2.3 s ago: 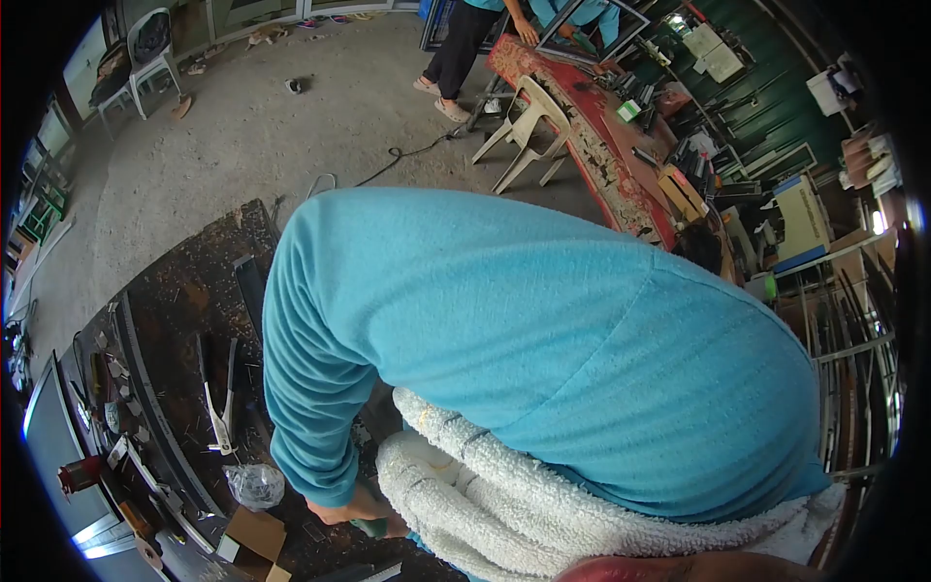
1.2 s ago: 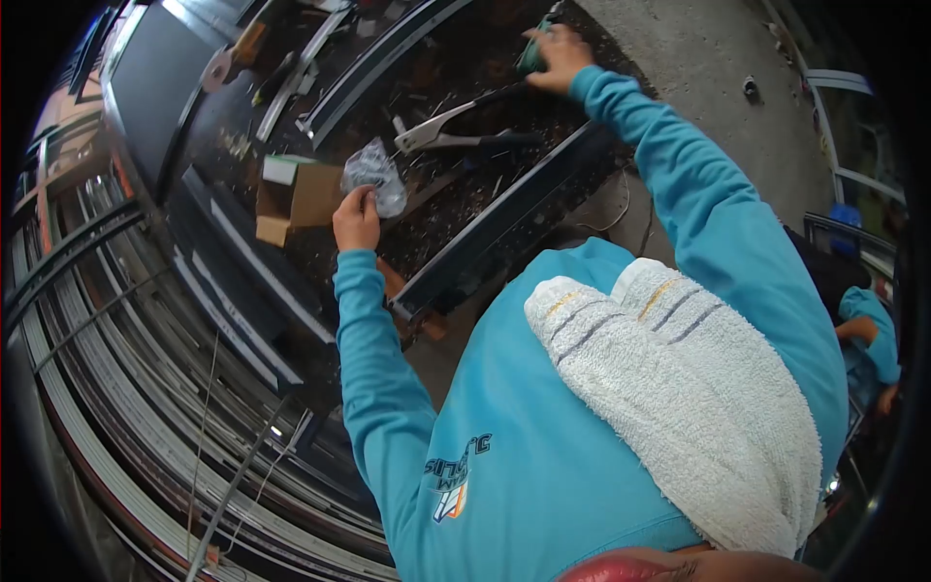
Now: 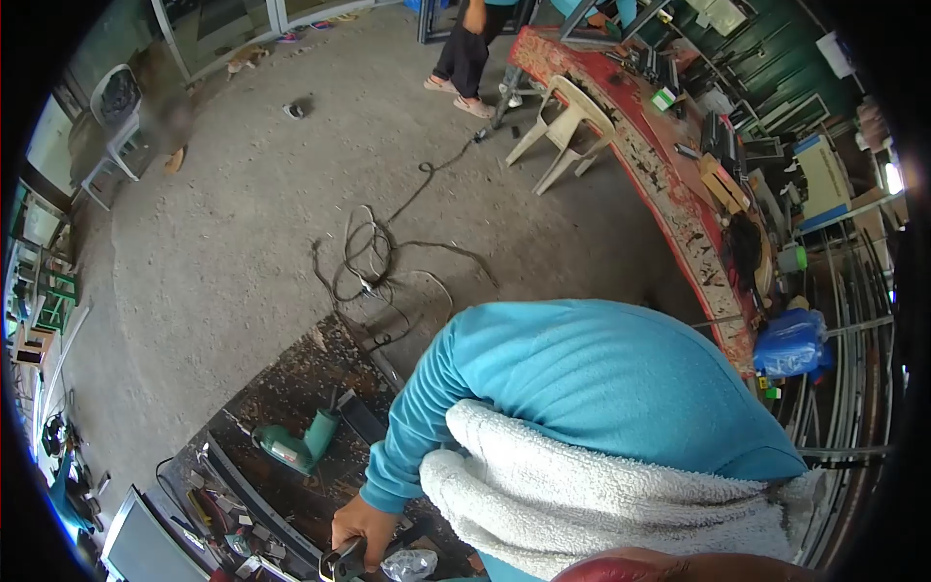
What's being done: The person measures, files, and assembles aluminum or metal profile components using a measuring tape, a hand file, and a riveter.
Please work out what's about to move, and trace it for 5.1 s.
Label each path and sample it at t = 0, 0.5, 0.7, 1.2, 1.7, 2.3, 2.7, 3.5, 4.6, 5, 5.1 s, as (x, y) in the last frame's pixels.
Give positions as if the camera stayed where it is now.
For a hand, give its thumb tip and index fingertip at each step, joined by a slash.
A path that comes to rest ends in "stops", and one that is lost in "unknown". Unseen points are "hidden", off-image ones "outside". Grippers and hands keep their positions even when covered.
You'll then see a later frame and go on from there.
hand riveter: (343, 560) (387, 558) (418, 564) (527, 541) (519, 520) (513, 545) (508, 541) (511, 543) (508, 525) (517, 527) (516, 528)
left hand: (380, 502)/(377, 504) (409, 489)/(410, 489) (434, 490)/(437, 487) (508, 559)/(515, 554) (523, 553)/(512, 566) (517, 545)/(500, 555) (513, 544)/(503, 553) (518, 544)/(503, 554) (512, 547)/(498, 557) stops
right hand: (375, 572)/(365, 564) (420, 570)/(405, 568) (455, 569)/(440, 566) (547, 531)/(530, 531) (531, 537)/(522, 530) (540, 538)/(518, 536) (544, 534)/(527, 531) (547, 526)/(530, 523) (552, 504)/(537, 500) stops

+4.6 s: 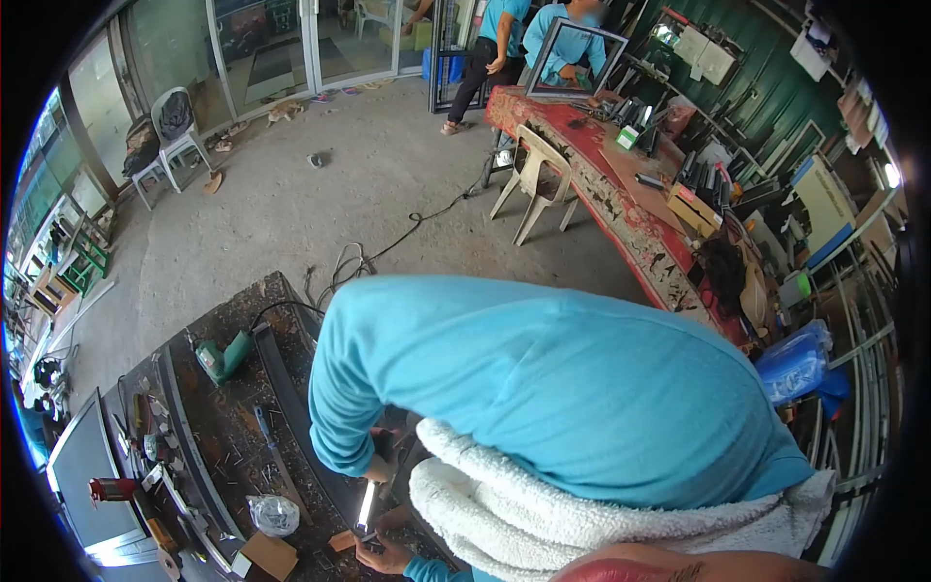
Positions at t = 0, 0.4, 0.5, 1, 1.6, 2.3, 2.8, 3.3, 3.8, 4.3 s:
green electric drill: (221, 356) (221, 356) (221, 356) (221, 356) (221, 356) (221, 356) (221, 356) (221, 356) (215, 358) (211, 261)
hand riveter: (371, 498) (382, 504) (379, 505) (376, 487) (361, 431) (220, 452) stops
left hand: (375, 530)/(357, 536) (375, 533)/(357, 539) (376, 533)/(359, 540) (376, 528)/(352, 529) (374, 527)/(354, 534) (373, 520)/(354, 532) (326, 552)/(324, 562) outside outside outside
right hand: (419, 483)/(408, 479) (419, 487)/(408, 483) (416, 485)/(405, 482) (396, 461)/(383, 466) (379, 395)/(367, 407) (224, 428)/(217, 433) (283, 424)/(267, 436) (211, 354)/(202, 357) (228, 375)/(204, 338) (205, 245)/(204, 270)

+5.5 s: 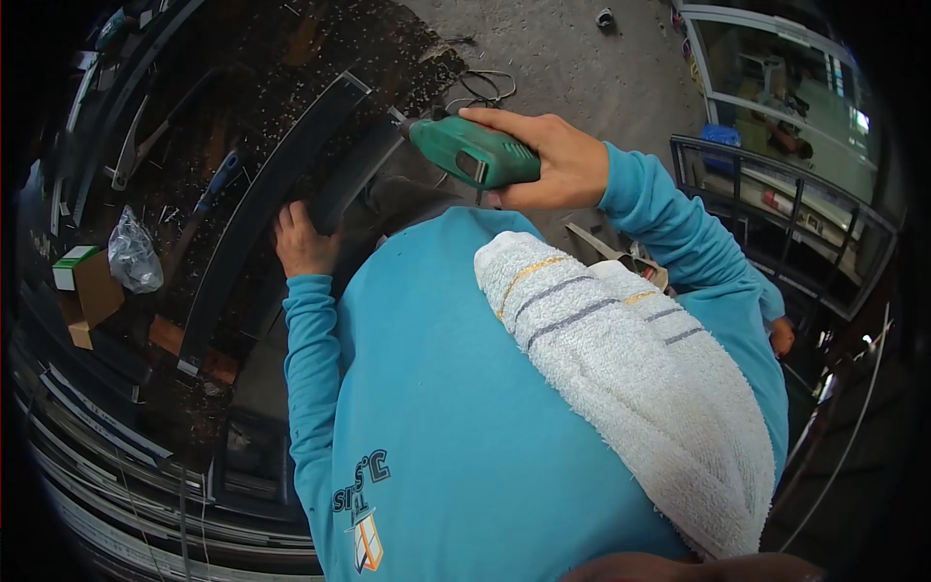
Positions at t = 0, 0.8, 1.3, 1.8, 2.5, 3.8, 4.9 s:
green electric drill: (473, 151) (443, 146) (445, 133) (452, 139) (469, 163) (483, 180) (641, 233)
dark gray aluminum profile: (332, 196) (328, 198) (333, 199) (334, 201) (328, 210) (326, 154) (331, 196)
left hand: (335, 220)/(305, 202) (332, 224)/(304, 205) (332, 220)/(305, 204) (333, 220)/(304, 204) (331, 220)/(304, 205) (433, 62)/(426, 12) (360, 218)/(332, 180)
right hand: (500, 202)/(468, 117) (485, 189)/(437, 100) (489, 169)/(431, 96) (495, 165)/(436, 100) (513, 186)/(444, 125) (470, 204)/(480, 163) (615, 289)/(604, 241)

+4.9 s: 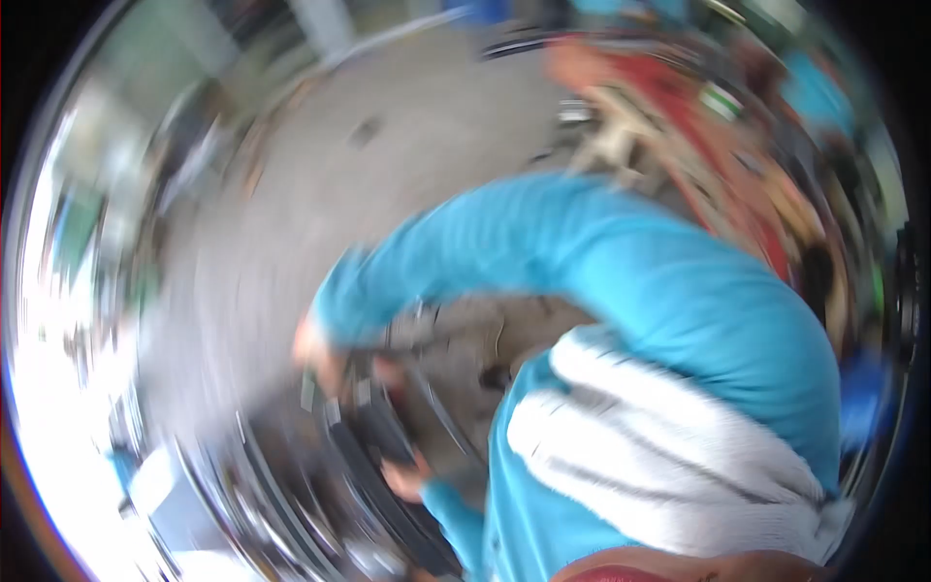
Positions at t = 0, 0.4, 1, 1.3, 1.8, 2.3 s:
green electric drill: (313, 384) (382, 508) (449, 575) stops
dark gray aluminum profile: (400, 451) (422, 485) (427, 498) (427, 503) stops
left hand: (411, 445)/(377, 453) (427, 472)/(399, 482) (431, 479)/(401, 494) (431, 483)/(402, 497) (432, 488)/(404, 501) (431, 491)/(405, 504)
right hand: (352, 397)/(343, 382) (409, 499)/(364, 508) (455, 568)/(434, 578) (458, 572)/(439, 579) stops

